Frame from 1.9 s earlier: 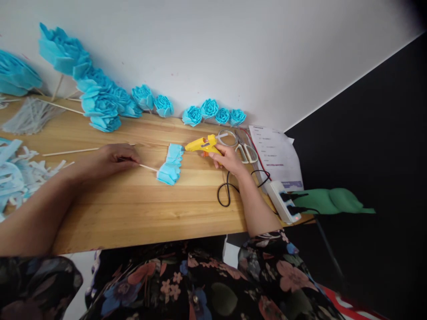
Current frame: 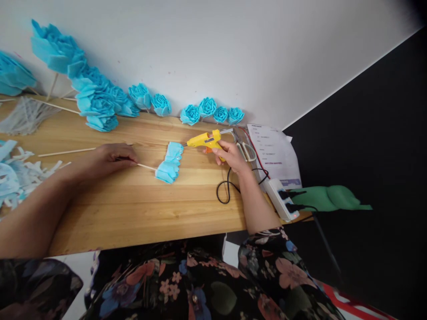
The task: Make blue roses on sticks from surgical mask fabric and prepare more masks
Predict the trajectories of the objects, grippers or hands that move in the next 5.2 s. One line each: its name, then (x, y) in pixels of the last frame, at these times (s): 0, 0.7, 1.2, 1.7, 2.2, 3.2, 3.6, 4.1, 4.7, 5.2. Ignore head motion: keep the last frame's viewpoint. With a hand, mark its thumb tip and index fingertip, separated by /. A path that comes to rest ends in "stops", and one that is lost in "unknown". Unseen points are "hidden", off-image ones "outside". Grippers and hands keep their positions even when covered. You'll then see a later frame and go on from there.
yellow hot glue gun: (207, 140) (203, 145) (205, 142) (202, 146) (203, 146) (203, 147) (200, 151) (199, 152) (200, 152) (202, 150)
right hand: (211, 149)/(206, 147) (207, 153)/(202, 151) (210, 151)/(204, 149) (207, 154)/(203, 153) (208, 154)/(203, 153) (208, 156)/(203, 152) (205, 159)/(202, 159) stops

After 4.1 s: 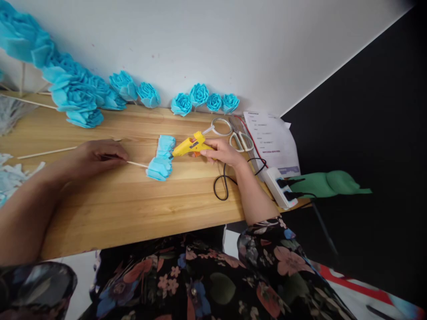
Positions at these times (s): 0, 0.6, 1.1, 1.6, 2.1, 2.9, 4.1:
yellow hot glue gun: (192, 144) (193, 144) (196, 142) (196, 140) (194, 129) (191, 134) (207, 118)
right hand: (199, 153)/(194, 151) (200, 153)/(195, 153) (202, 151)/(197, 151) (203, 150)/(197, 147) (198, 137)/(192, 134) (194, 142)/(190, 140) (206, 137)/(203, 122)

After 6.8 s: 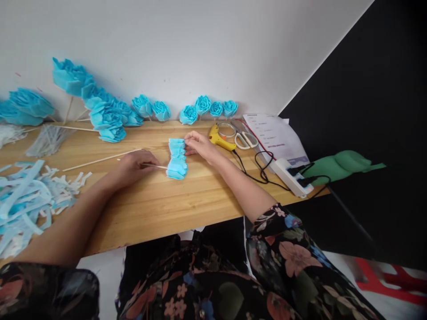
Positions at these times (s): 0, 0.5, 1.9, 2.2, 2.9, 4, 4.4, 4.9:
left hand: (160, 166)/(158, 168) (159, 165)/(159, 168) (153, 158)/(154, 161) (152, 157)/(154, 161) (152, 157)/(153, 162) (157, 159)/(157, 155) (160, 161)/(166, 156) (161, 160)/(168, 160)
right hand: (184, 141)/(184, 141) (179, 143)/(181, 146) (179, 135)/(177, 138) (177, 138)/(177, 143) (175, 145)/(172, 148) (175, 148)/(183, 158) (176, 147)/(185, 155) (177, 145)/(188, 153)

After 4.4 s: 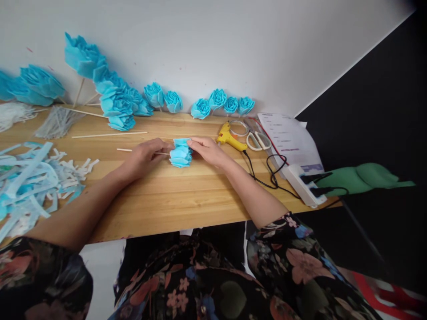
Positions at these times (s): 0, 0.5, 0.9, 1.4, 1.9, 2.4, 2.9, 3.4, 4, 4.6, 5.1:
left hand: (168, 154)/(174, 150) (169, 154)/(176, 154) (168, 153)/(176, 154) (170, 155)/(177, 159) (169, 157)/(177, 158) (170, 156)/(176, 160) (169, 156)/(175, 159) (167, 153)/(173, 150) (168, 154)/(177, 157) (168, 155)/(177, 158) (167, 153)/(176, 149)
right hand: (186, 141)/(194, 150) (187, 140)/(197, 149) (186, 144)/(189, 151) (189, 142)/(196, 149) (184, 148)/(180, 152) (185, 153)/(176, 152) (186, 156)/(174, 151) (185, 149)/(176, 144) (184, 148)/(177, 148) (185, 156)/(174, 152) (187, 157)/(175, 152)

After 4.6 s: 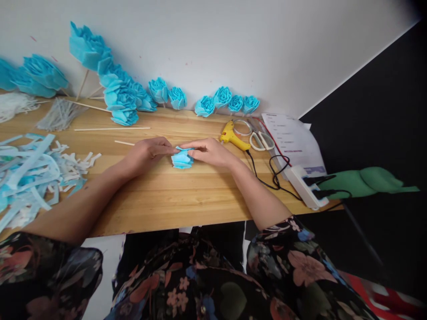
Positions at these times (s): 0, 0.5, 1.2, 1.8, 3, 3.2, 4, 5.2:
blue mask-fabric rose on a wooden stick: (182, 158) (182, 156) (182, 154) (187, 135) (187, 119) (182, 112) (198, 131) (193, 130)
left hand: (171, 152)/(179, 155) (170, 150)/(178, 146) (172, 148)/(178, 150) (179, 144)/(179, 135) (183, 131)/(178, 135) (180, 127)/(176, 132) (188, 140)/(185, 141) (187, 142)/(183, 141)
right hand: (188, 153)/(177, 149) (190, 154)/(178, 149) (189, 147)/(181, 145) (189, 168)/(187, 96) (195, 158)/(196, 94) (192, 157)/(198, 96) (188, 146)/(190, 106) (191, 144)/(193, 105)

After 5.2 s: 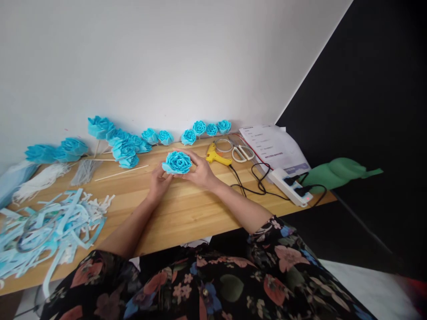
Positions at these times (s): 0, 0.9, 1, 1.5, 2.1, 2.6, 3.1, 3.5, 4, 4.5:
blue mask-fabric rose on a wooden stick: (177, 164) (176, 153) (177, 153) (175, 151) (181, 157) (180, 164) (175, 154) (176, 153) (177, 158) (175, 159)
left hand: (177, 172)/(175, 171) (181, 175)/(186, 175) (182, 176)/(187, 176) (179, 173)/(181, 172) (179, 173)/(177, 174) (177, 172)/(174, 173) (171, 166)/(169, 170) (170, 164)/(164, 165) (172, 167)/(173, 165) (175, 168)/(171, 167)
right hand: (172, 178)/(171, 150) (185, 157)/(183, 135) (184, 157)/(183, 134) (189, 153)/(184, 131) (181, 169)/(176, 145) (179, 182)/(173, 139) (182, 170)/(184, 131) (182, 159)/(183, 150) (180, 161)/(185, 160) (178, 163)/(183, 162)

